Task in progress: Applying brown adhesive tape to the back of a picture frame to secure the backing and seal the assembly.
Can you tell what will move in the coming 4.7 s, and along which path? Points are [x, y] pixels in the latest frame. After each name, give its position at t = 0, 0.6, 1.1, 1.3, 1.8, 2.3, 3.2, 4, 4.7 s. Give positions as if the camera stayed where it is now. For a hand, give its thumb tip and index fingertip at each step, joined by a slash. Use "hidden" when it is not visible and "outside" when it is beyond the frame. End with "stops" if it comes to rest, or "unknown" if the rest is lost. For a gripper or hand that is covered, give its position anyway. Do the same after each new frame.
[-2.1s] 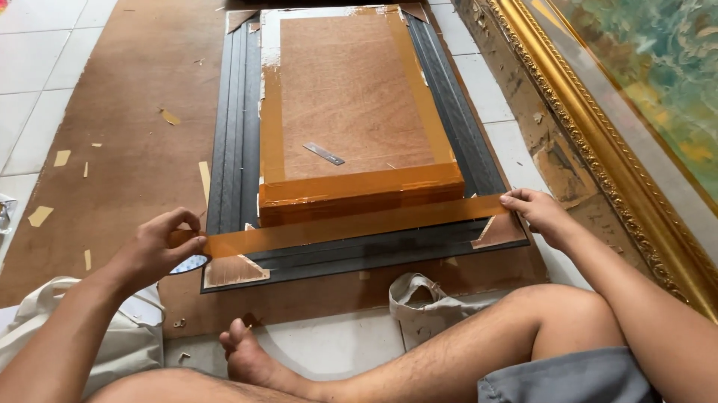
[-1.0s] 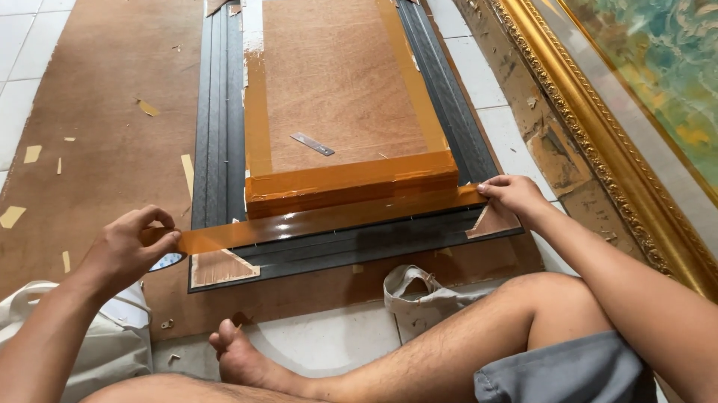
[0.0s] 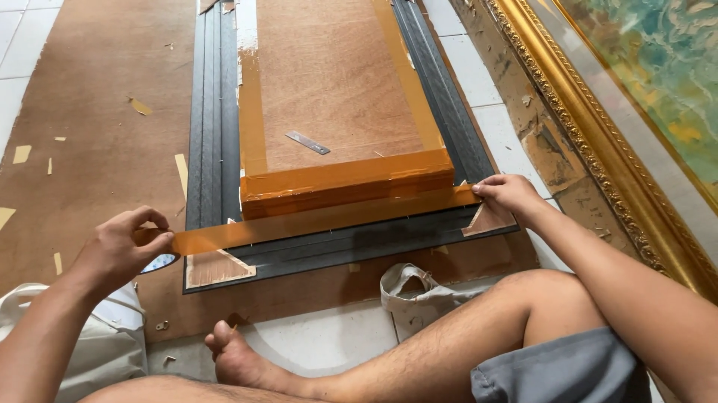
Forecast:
small off-white rag: [420, 294] [420, 294] [420, 294] [420, 294] [410, 302] [409, 254] [275, 238] [467, 213] [469, 212]
right hand: [477, 190]/[478, 192] [481, 200]/[502, 177] [478, 190]/[498, 187] [477, 194]/[504, 173] [389, 305]/[384, 287] [400, 223]/[385, 226] [256, 267]/[228, 240] [478, 240]/[454, 201] [468, 224]/[459, 191]

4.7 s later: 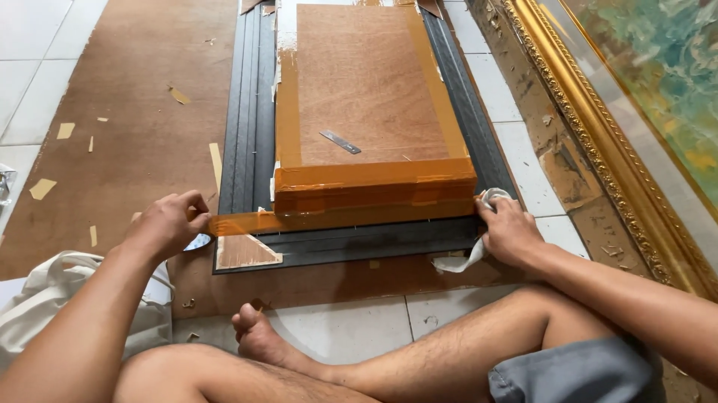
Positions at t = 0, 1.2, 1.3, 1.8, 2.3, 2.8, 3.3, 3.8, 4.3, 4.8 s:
small off-white rag: [486, 222] [492, 227] [493, 225] [337, 220] [328, 229] [316, 228] [293, 230] [286, 231] [287, 222] [365, 228]
left hand: [206, 216]/[201, 216] [214, 215]/[185, 208] [218, 213]/[177, 207] [204, 219]/[164, 211] [208, 223]/[172, 213] [206, 219]/[169, 214] [205, 225]/[171, 209] [190, 229]/[158, 210] [198, 227]/[165, 197] [214, 231]/[223, 212]
right hand: [487, 232]/[480, 200] [491, 224]/[474, 217] [488, 232]/[468, 210] [305, 250]/[285, 233] [259, 255]/[255, 226] [254, 249]/[239, 227] [233, 251]/[214, 234] [236, 246]/[211, 235] [266, 258]/[244, 230] [342, 242]/[334, 223]

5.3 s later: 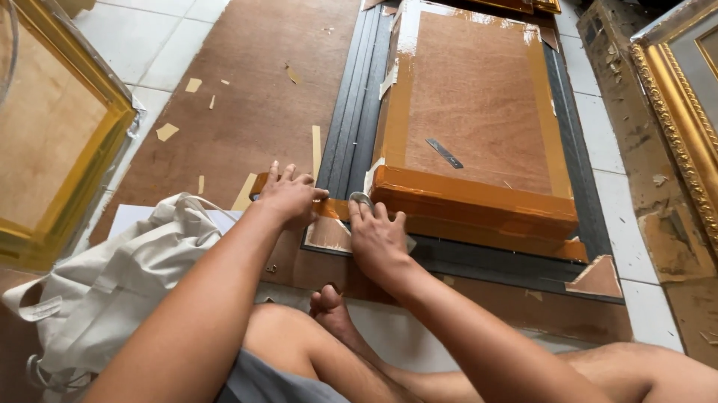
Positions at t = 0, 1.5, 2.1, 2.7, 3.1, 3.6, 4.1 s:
small off-white rag: [375, 218] [401, 244] [554, 282] [570, 286] [564, 286] [567, 288] [569, 293]
left hand: [313, 215]/[323, 196] [346, 226]/[353, 221] [360, 236]/[359, 216] [359, 235]/[361, 218] [362, 232]/[362, 215] [361, 231]/[360, 214] [365, 234]/[361, 215]
right hand: [361, 230]/[348, 199] [387, 242]/[366, 213] [577, 271]/[574, 268] [594, 259]/[583, 244] [569, 244]/[589, 245] [567, 249]/[584, 251] [591, 269]/[588, 252]

